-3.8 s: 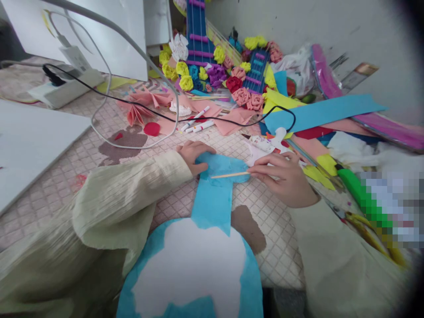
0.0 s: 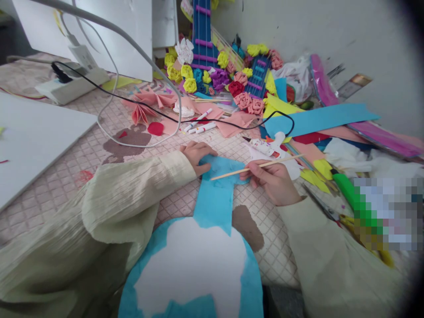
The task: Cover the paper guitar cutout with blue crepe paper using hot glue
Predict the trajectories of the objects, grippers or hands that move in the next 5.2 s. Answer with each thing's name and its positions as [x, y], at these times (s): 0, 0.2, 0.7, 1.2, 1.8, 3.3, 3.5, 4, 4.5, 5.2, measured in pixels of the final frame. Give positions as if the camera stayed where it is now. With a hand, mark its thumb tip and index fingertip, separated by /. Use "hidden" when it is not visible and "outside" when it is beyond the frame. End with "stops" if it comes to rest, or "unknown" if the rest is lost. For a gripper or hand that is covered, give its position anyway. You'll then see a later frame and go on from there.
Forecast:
thin wooden stick: [256, 167] [256, 169] [258, 168] [258, 170] [277, 168] [209, 176] [213, 176] [224, 171] [221, 174] [226, 176]
left hand: [208, 166]/[216, 156] [208, 166]/[216, 156] [209, 166]/[216, 156] [209, 166]/[216, 156] [212, 165]/[216, 156] [200, 195]/[208, 182] [201, 196]/[209, 183] [204, 197]/[213, 184] [205, 196]/[214, 185] [205, 198]/[215, 191]
right hand: [249, 167]/[245, 169] [249, 167]/[245, 172] [253, 166]/[249, 171] [251, 167]/[248, 173] [273, 153]/[272, 171] [222, 180]/[209, 172] [220, 184]/[209, 175] [225, 182]/[219, 184] [221, 184]/[213, 181] [227, 183]/[224, 191]

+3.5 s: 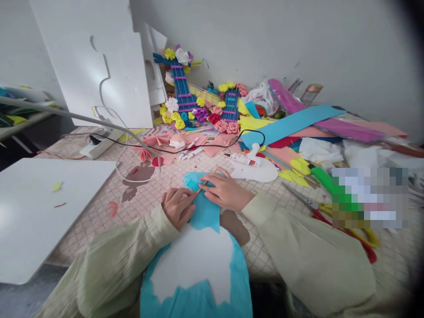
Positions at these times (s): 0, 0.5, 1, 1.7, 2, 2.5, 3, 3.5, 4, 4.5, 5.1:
blue and white paper guitar cutout: [200, 246] [200, 246] [200, 247] [200, 248] [200, 247] [200, 247] [200, 247] [199, 247] [199, 246] [204, 275] [201, 243]
thin wooden stick: [201, 189] [209, 184] [208, 187] [211, 187] [212, 189] [214, 198] [216, 200] [232, 205] [242, 203] [246, 200] [229, 183]
left hand: [194, 206]/[200, 195] [196, 206]/[203, 196] [196, 205]/[204, 196] [195, 207]/[205, 201] [197, 208]/[203, 202] [196, 208]/[203, 199] [198, 210]/[204, 195] [200, 211]/[205, 198] [201, 207]/[208, 198] [251, 253]/[250, 258] [225, 194]/[221, 195]
right hand: [206, 194]/[199, 189] [209, 192]/[208, 195] [208, 194]/[203, 194] [210, 192]/[212, 200] [213, 193]/[216, 202] [219, 197]/[222, 202] [224, 196]/[219, 202] [229, 196]/[228, 206] [238, 197]/[238, 205] [239, 195]/[239, 200] [234, 189]/[227, 185]

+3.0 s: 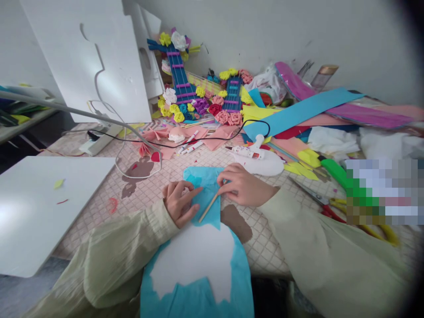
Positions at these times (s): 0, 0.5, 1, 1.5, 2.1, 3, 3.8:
blue and white paper guitar cutout: [201, 242] [200, 242] [199, 242] [204, 272] [200, 240] [199, 243] [201, 235]
thin wooden stick: [216, 195] [233, 201] [243, 199] [247, 196] [229, 178] [267, 164] [322, 172]
left hand: [197, 206]/[203, 191] [199, 207]/[204, 193] [200, 203]/[207, 194] [252, 254]/[251, 259] [224, 190]/[220, 192] [187, 164]/[187, 173] [198, 180]/[197, 167]
right hand: [224, 191]/[219, 198] [229, 191]/[229, 201] [239, 192]/[239, 202] [240, 191]/[240, 196] [234, 185]/[227, 180] [263, 164]/[258, 164] [311, 173]/[304, 173]

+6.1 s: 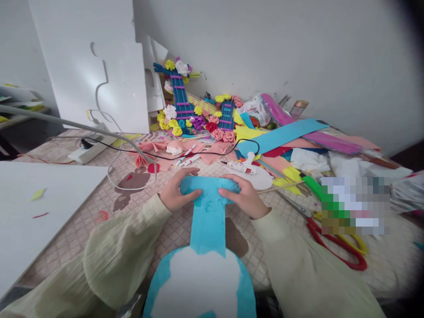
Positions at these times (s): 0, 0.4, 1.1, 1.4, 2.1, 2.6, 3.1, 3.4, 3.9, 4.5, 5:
scissors with red and yellow handles: [312, 216] [312, 216] [312, 216] [312, 216] [312, 216] [318, 221] [284, 223] [247, 212] [240, 207] stops
left hand: [201, 191]/[200, 172] [199, 201]/[202, 198] [198, 197]/[202, 194] [198, 197]/[198, 198] [190, 179]/[186, 179] [198, 190]/[202, 189] [204, 196]/[204, 197] stops
right hand: [220, 190]/[220, 179] [222, 188]/[222, 178] [222, 189]/[222, 178] [222, 189]/[222, 178] [290, 203]/[290, 200] [333, 240]/[329, 227] [289, 239]/[291, 219] [251, 222]/[256, 209] [242, 217]/[248, 206] [243, 213]/[248, 206] [240, 214]/[246, 207]

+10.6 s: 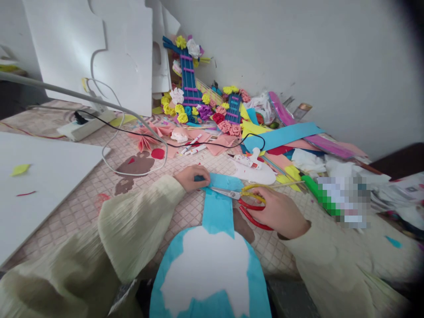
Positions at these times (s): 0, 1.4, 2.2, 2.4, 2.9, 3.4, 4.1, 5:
scissors with red and yellow handles: [240, 196] [244, 185] [237, 177] [239, 177] [248, 176] [254, 172] [244, 179] [237, 175]
left hand: [210, 184]/[210, 185] [211, 183]/[210, 184] [208, 176]/[207, 178] [197, 171]/[197, 173] [176, 160]/[174, 164] [206, 189]/[208, 189] [208, 185]/[207, 188] [210, 184]/[207, 187]
right hand: [245, 205]/[249, 194] [252, 190]/[249, 180] [246, 179]/[240, 171] [246, 178]/[240, 169] [255, 181]/[250, 169] [260, 178]/[256, 165] [251, 183]/[247, 173] [245, 179]/[240, 168]

